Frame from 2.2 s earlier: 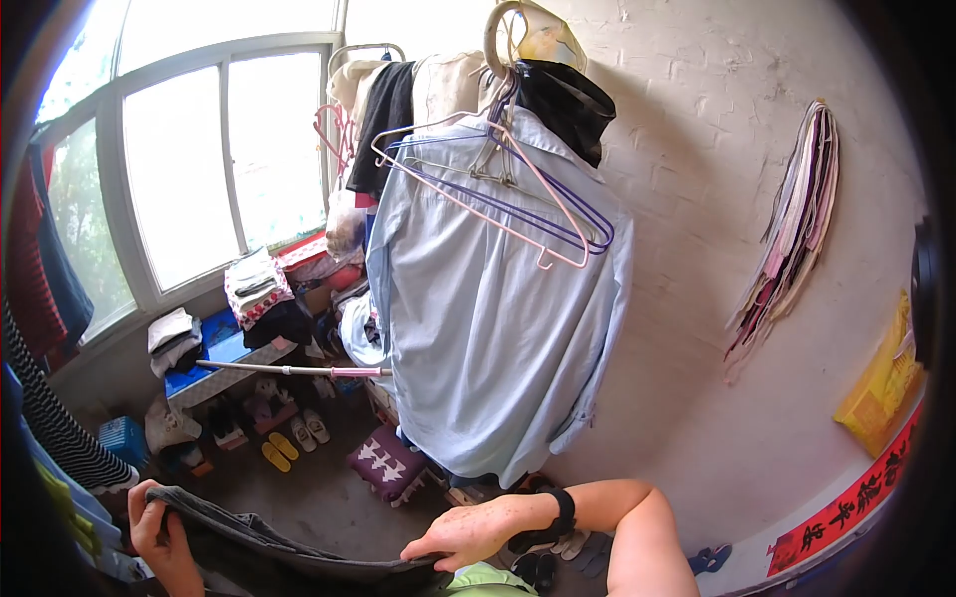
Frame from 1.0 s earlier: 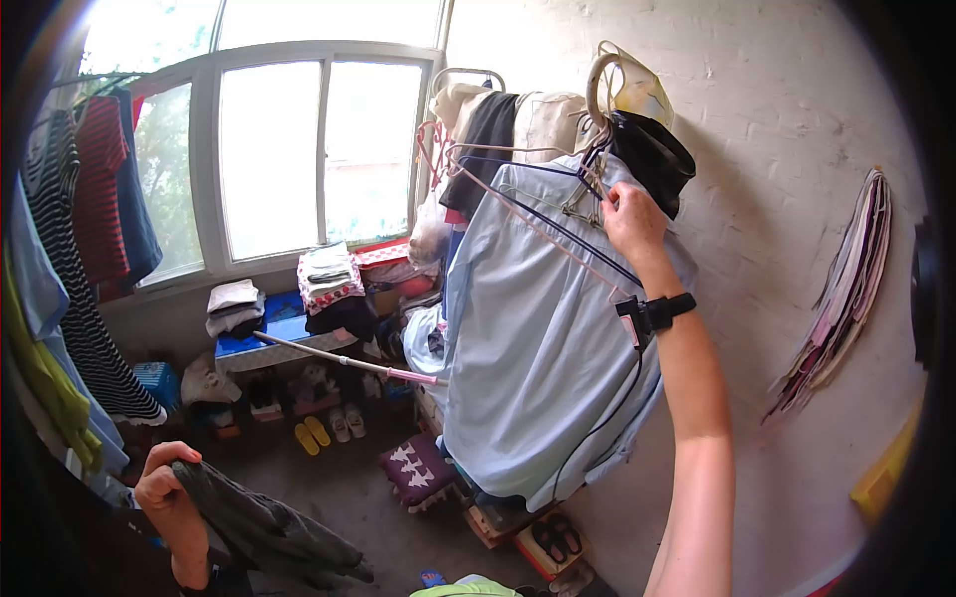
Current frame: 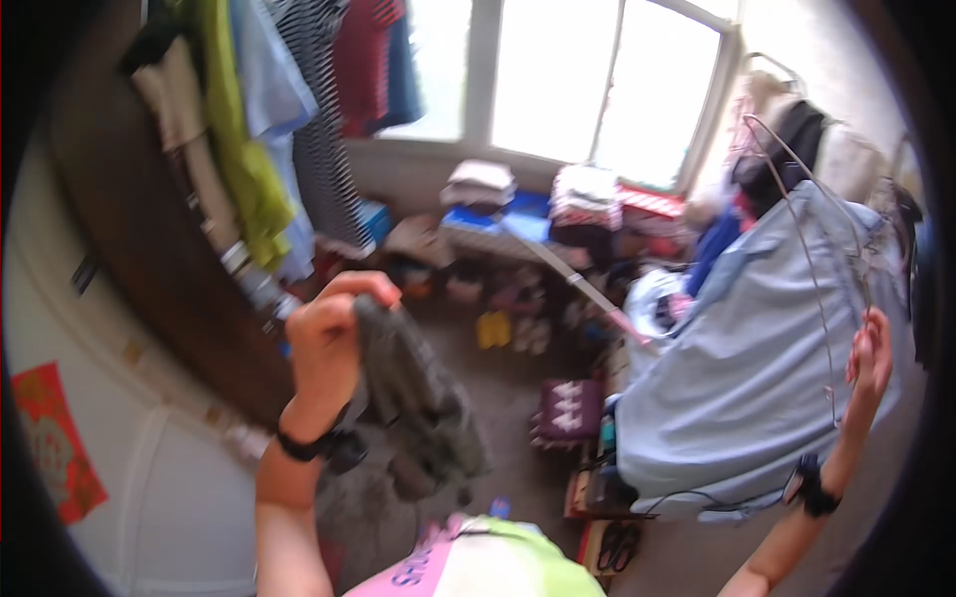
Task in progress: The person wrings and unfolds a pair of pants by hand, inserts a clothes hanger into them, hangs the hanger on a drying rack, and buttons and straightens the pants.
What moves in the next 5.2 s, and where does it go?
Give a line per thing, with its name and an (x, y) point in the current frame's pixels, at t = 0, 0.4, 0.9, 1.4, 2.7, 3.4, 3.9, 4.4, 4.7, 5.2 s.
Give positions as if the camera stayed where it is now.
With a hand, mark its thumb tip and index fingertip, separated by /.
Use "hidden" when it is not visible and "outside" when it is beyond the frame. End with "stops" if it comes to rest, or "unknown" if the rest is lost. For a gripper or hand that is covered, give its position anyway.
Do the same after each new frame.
dark olive pants: (421, 403) (358, 406) (291, 414) (262, 422) (316, 462) (326, 458) (347, 443) (395, 425) (390, 414) (384, 416)
pale pink clothes hanger: (826, 246) (503, 379) (432, 414) (397, 339) (340, 361) (392, 422) (389, 371) (422, 316) (433, 335) (417, 309)
left hand: (385, 315)/(375, 328) (316, 338)/(308, 351) (245, 356)/(248, 359) (215, 358)/(225, 357) (287, 392)/(282, 389) (264, 372)/(262, 373) (283, 370)/(279, 362) (345, 351)/(345, 359) (322, 307)/(317, 329) (342, 332)/(326, 338)
right hand: (860, 331)/(862, 308) (580, 393)/(571, 379) (495, 404)/(481, 401) (387, 389)/(393, 374) (342, 400)/(349, 382) (450, 408)/(450, 425) (430, 340)/(435, 353) (443, 276)/(449, 279) (472, 309)/(482, 313) (444, 258)/(457, 243)

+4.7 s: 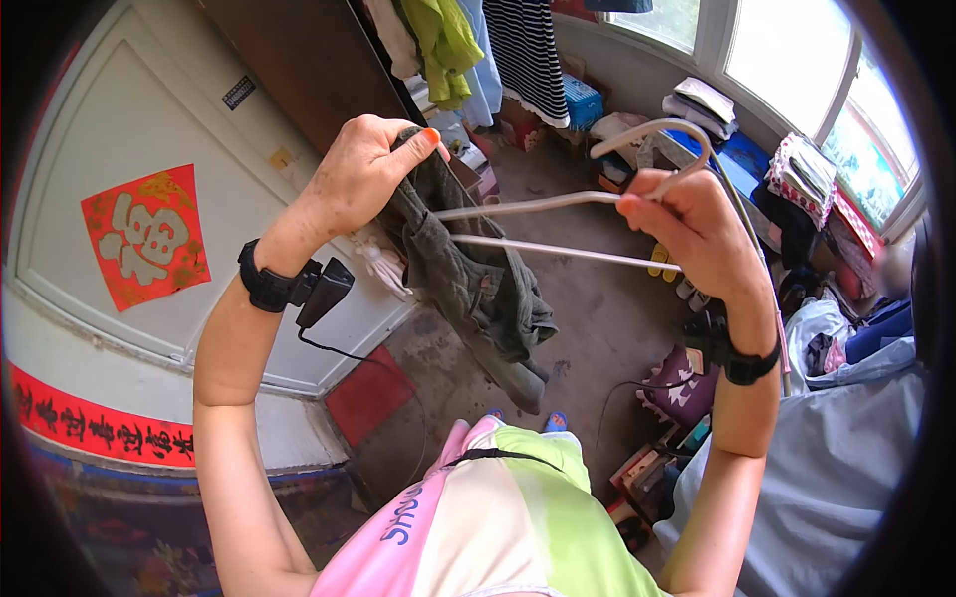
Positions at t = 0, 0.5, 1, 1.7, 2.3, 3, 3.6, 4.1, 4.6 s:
dark olive pants: (475, 284) (468, 284) (436, 250) (521, 261) (512, 222) (478, 195) (598, 213) (633, 208) (640, 211)
pale pink clothes hanger: (575, 221) (569, 182) (554, 103) (493, 176) (527, 127) (520, 90) (589, 107) (625, 105) (650, 94)
left hand: (438, 136)/(434, 162) (454, 170)/(441, 173) (392, 123)/(391, 114) (350, 191)/(367, 171) (383, 135)/(385, 128) (339, 155)/(325, 115) (460, 161)/(457, 152) (528, 178)/(522, 163) (529, 131)/(544, 112)
right hand: (624, 203)/(636, 217) (609, 123)/(633, 114) (529, 285)/(536, 269) (654, 168)/(649, 169) (675, 193)/(659, 160) (678, 107)/(686, 96) (741, 128)/(751, 129) (767, 146)/(778, 140) (786, 152)/(796, 145)

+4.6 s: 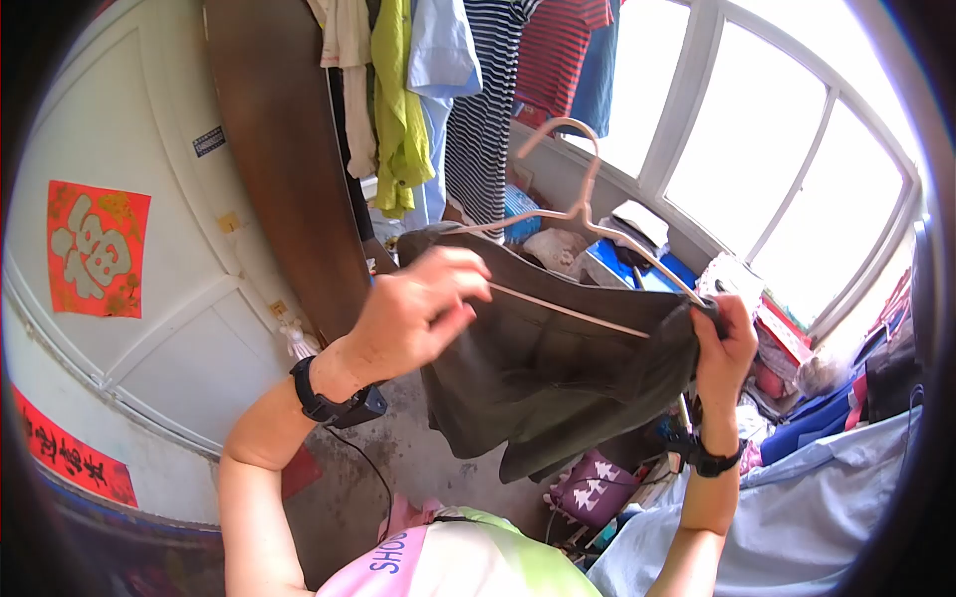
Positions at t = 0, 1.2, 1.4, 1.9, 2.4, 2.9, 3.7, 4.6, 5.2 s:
dark olive pants: (545, 366) (580, 255) (599, 252) (588, 242) (603, 238) (604, 246) (578, 226) (651, 204) (615, 122)
pale pink clothes hanger: (575, 257) (606, 179) (607, 176) (584, 182) (604, 188) (607, 196) (589, 167) (670, 122) (623, 61)
left hand: (451, 299)/(467, 288) (467, 151)/(476, 149) (463, 137)/(471, 132) (459, 140)/(465, 139) (498, 182)/(493, 189) (500, 174)/(492, 182) (476, 151)/(463, 160) (525, 168)/(527, 168) (502, 19)/(496, 9)
right hand: (697, 314)/(709, 308) (706, 249)/(703, 246) (720, 234)/(695, 236) (680, 248)/(657, 252) (700, 225)/(710, 240) (705, 272)/(703, 250) (669, 220)/(670, 211) (753, 169)/(756, 162) (694, 92)/(698, 91)

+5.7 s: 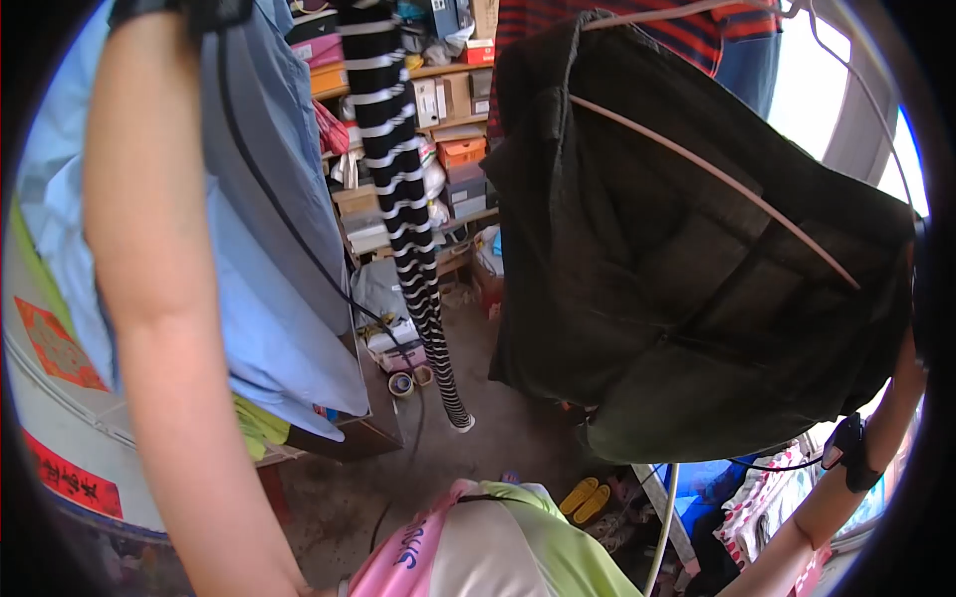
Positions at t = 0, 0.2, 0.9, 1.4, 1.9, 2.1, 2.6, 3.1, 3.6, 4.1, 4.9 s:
dark olive pants: (707, 325) (695, 279) (659, 182) (586, 54) (567, 51) (540, 75) (546, 97) (548, 92) (528, 64) (502, 62) (507, 62)
pale pink clothes hanger: (772, 93) (741, 70) (675, 32) outside outside outside outside outside stops
black and white striped dress: (357, 184) (375, 142) (426, 42) (336, 38) (346, 47) (218, 86) stops

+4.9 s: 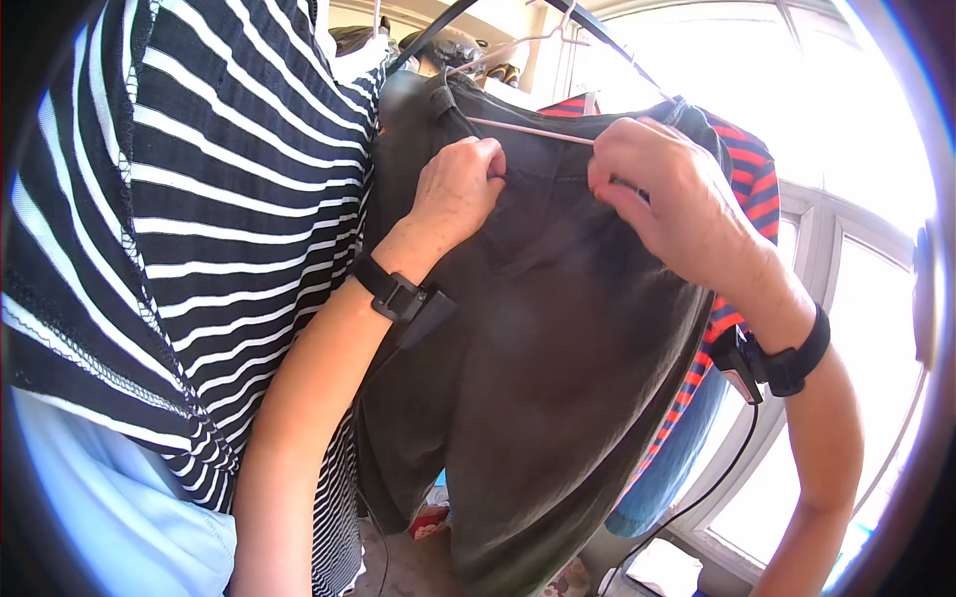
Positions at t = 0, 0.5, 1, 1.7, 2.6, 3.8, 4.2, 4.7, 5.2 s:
dark olive pants: (538, 343) (521, 334) (528, 320) (533, 322) (530, 325) (520, 328) (515, 337) (516, 334) (518, 325)
left hand: (495, 179)/(493, 167) (487, 77)/(491, 88) (525, 94)/(523, 90) (529, 99)/(532, 99) (520, 104)/(522, 97) (477, 146)/(465, 140) (469, 263)/(470, 244) (491, 244)/(494, 220) (486, 232)/(491, 218)
right hand: (615, 187)/(609, 183) (552, 92)/(538, 84) (526, 86)/(521, 81) (545, 102)/(544, 96) (545, 103)/(540, 92) (523, 112)/(547, 117) (515, 139)/(538, 128) (523, 111)/(540, 107) (517, 102)/(521, 85)

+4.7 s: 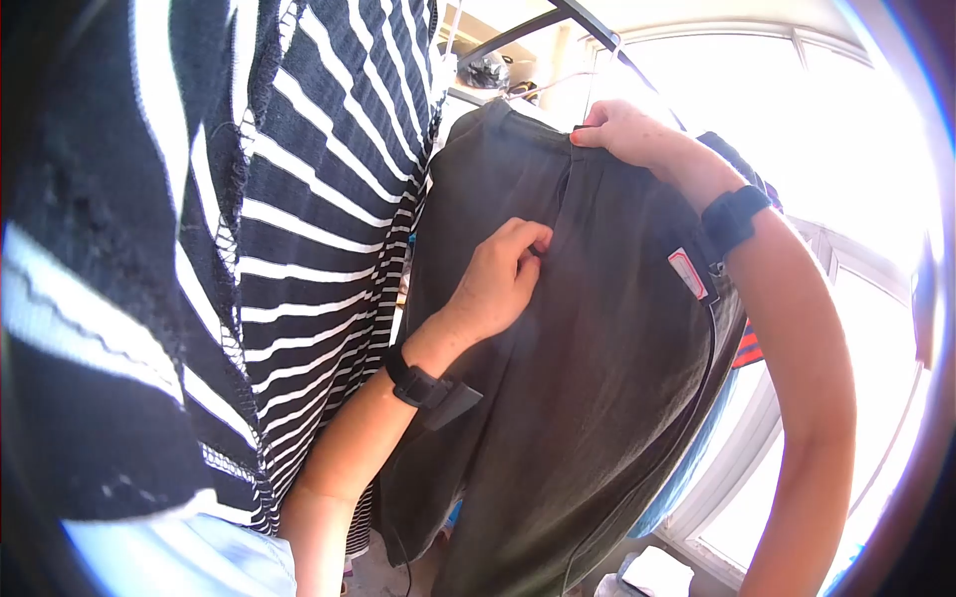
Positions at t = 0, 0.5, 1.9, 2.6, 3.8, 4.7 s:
left hand: (543, 267)/(547, 244) (537, 254)/(543, 242) (576, 155)/(569, 149) (577, 166)/(578, 158) (544, 177)/(533, 187) (546, 259)/(540, 240)
right hand: (574, 140)/(587, 137) (580, 136)/(586, 121) (551, 284)/(578, 311) (564, 298)/(585, 315) (666, 218)/(694, 213) (699, 206)/(712, 179)

